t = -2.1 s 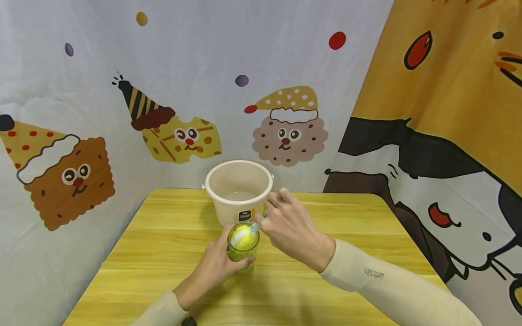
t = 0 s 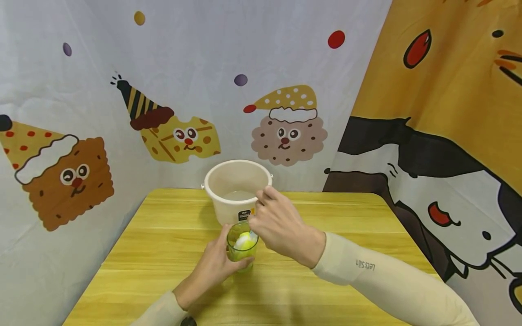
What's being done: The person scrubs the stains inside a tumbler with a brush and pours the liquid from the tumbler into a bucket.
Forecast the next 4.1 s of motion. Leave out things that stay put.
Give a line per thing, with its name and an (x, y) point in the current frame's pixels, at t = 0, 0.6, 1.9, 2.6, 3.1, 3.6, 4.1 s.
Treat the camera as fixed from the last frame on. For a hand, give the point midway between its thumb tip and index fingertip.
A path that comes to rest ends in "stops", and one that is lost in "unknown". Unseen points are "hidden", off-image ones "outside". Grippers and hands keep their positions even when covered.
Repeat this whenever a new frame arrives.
right hand: (267, 223) (265, 223) (262, 227) (269, 225) (268, 223) (264, 214) (258, 216)

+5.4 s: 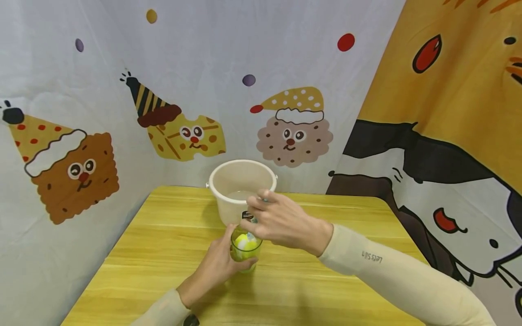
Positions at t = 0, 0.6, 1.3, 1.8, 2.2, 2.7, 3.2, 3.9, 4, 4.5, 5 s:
right hand: (256, 219) (257, 217) (253, 223) (248, 228) (253, 227) (259, 222) (258, 217) (264, 217) (264, 217) (262, 226) (261, 224)

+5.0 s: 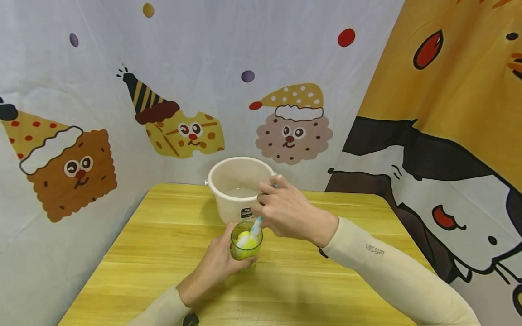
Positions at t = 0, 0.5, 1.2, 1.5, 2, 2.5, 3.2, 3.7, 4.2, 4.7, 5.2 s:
right hand: (261, 222) (260, 217) (259, 212) (260, 213) (265, 214) (266, 212) (263, 219) stops

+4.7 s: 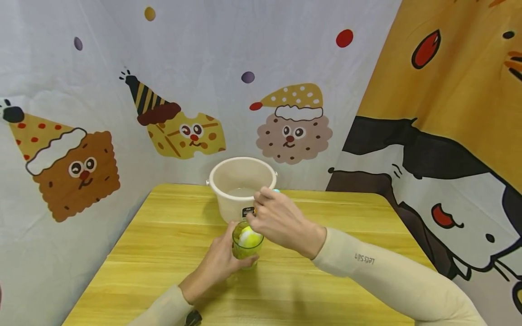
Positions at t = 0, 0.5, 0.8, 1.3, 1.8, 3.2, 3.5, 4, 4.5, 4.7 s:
right hand: (260, 216) (261, 217) (262, 216) (266, 221) (267, 227) (269, 217) stops

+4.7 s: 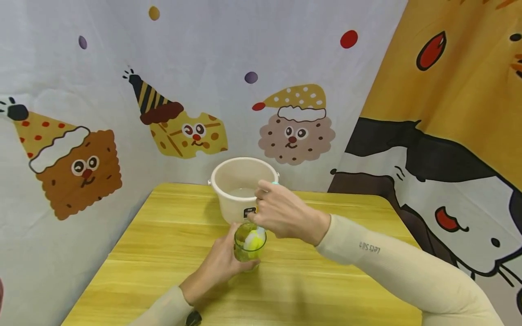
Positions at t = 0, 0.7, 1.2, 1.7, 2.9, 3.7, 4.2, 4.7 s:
right hand: (268, 217) (270, 225) (268, 228) (267, 227) (261, 214) (270, 218) (271, 218) (266, 223)

